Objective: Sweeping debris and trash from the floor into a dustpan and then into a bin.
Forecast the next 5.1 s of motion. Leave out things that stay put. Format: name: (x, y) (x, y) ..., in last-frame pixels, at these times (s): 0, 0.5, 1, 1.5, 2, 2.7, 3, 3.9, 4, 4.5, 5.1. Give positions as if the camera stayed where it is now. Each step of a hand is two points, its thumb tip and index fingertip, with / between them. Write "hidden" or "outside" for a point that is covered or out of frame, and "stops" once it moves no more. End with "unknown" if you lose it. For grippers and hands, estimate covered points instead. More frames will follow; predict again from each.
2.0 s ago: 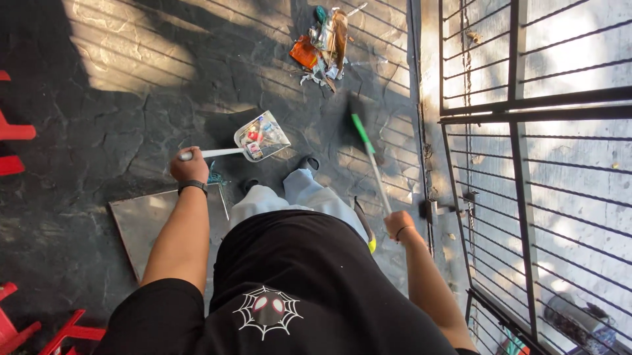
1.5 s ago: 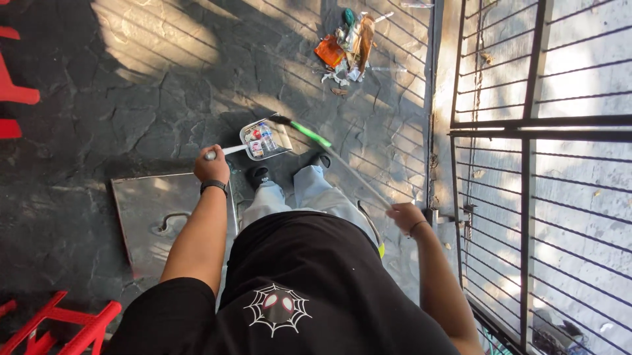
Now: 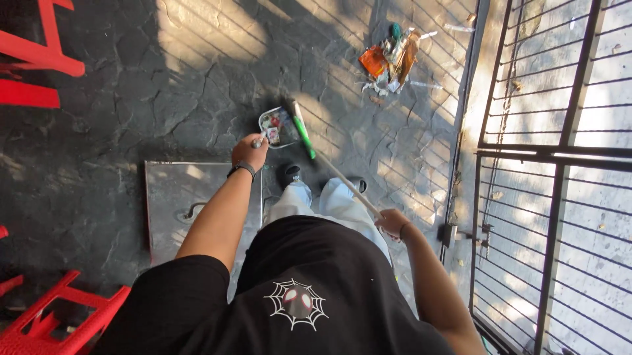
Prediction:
long-handled grey dustpan: (279, 127) (283, 133) (315, 129) (375, 138) (409, 140) (416, 140) (407, 140) (388, 132) (386, 131) (375, 121) (355, 100)
green broom with white handle: (303, 135) (335, 120) (337, 133) (451, 186) (414, 169) (452, 174) (417, 166) (435, 164) (414, 156) (411, 137) (355, 126)
small bunch of colorful wrappers and scraps: (275, 128) (278, 135) (309, 132) (371, 136) (406, 139) (411, 139) (403, 139) (382, 130) (379, 130) (369, 120) (348, 96)
left hand: (266, 139)/(262, 139) (259, 141)/(257, 138) (274, 130)/(272, 131) (334, 125)/(331, 124) (384, 135)/(381, 131) (395, 150)/(388, 136) (387, 149)/(384, 146) (364, 138)/(364, 135) (359, 137)/(360, 134) (349, 130)/(350, 126) (341, 116)/(342, 111)
right hand: (376, 224)/(377, 227) (393, 210)/(393, 211) (391, 231)/(389, 227) (446, 297)/(448, 292) (404, 266)/(401, 266) (418, 244)/(418, 249) (389, 249)/(390, 249) (412, 241)/(411, 242) (410, 246)/(409, 246) (433, 240)/(430, 241) (387, 235)/(387, 236)

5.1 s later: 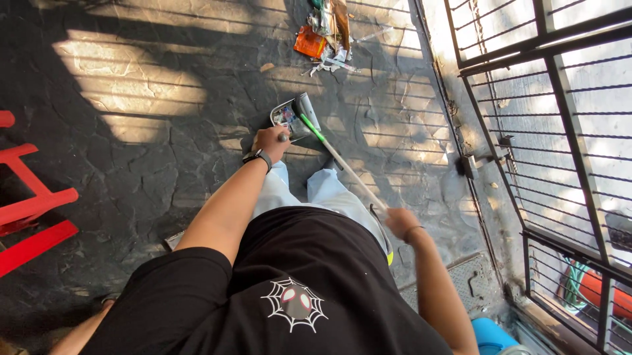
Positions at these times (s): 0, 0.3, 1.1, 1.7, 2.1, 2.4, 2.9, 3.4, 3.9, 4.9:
long-handled grey dustpan: (294, 116) (285, 116) (243, 106) (222, 100) (223, 102) (225, 103) (221, 110) (204, 111) (166, 67) outside
green broom with white handle: (313, 129) (353, 121) (303, 82) (260, 114) (282, 86) (256, 123) (306, 120) (247, 106) (236, 19) outside
small bunch of colorful wrappers and scraps: (285, 116) (280, 116) (237, 110) (214, 103) (217, 105) (216, 103) (215, 109) (199, 113) (155, 71) outside
left hand: (288, 139)/(288, 133) (281, 137)/(281, 129) (227, 120)/(225, 115) (209, 113)/(200, 114) (204, 116)/(204, 115) (208, 115)/(209, 114) (198, 122)/(199, 121) (173, 115)/(176, 114) (97, 77)/(100, 75) outside
right hand: (389, 219)/(390, 219) (402, 216)/(404, 217) (366, 177)/(370, 178) (353, 174)/(355, 173) (332, 175)/(334, 177) (341, 189)/(342, 189) (358, 207)/(365, 209) (345, 175)/(346, 180) (309, 123)/(322, 123) outside

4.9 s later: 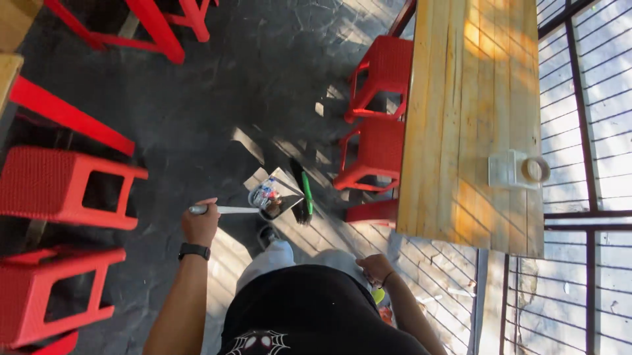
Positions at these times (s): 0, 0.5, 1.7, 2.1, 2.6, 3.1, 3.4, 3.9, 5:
long-handled grey dustpan: (275, 194) (258, 92) outside outside outside outside outside outside outside
green broom with white handle: (307, 193) (330, 69) outside outside outside outside outside outside outside
small bunch of colorful wrappers and scraps: (267, 197) (249, 125) outside outside outside outside outside outside outside
left hand: (212, 204)/(215, 202) (214, 82)/(215, 81) outside outside outside unknown
right hand: (356, 260)/(367, 274) (349, 152)/(349, 158) outside outside outside outside outside outside outside

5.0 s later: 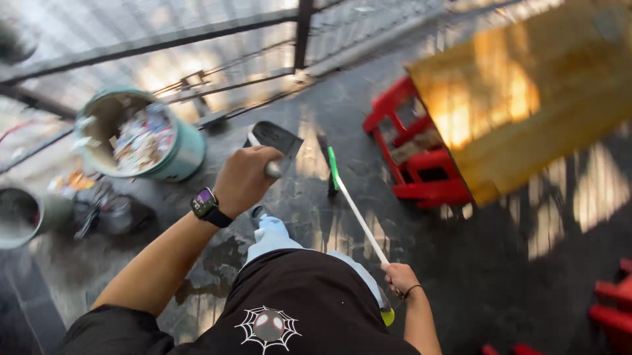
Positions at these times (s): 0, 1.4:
long-handled grey dustpan: (275, 146) outside
green broom with white handle: (334, 169) (569, 301)
left hand: (278, 176)/(281, 159) outside/(631, 243)
right hand: (382, 266)/(386, 276) outside

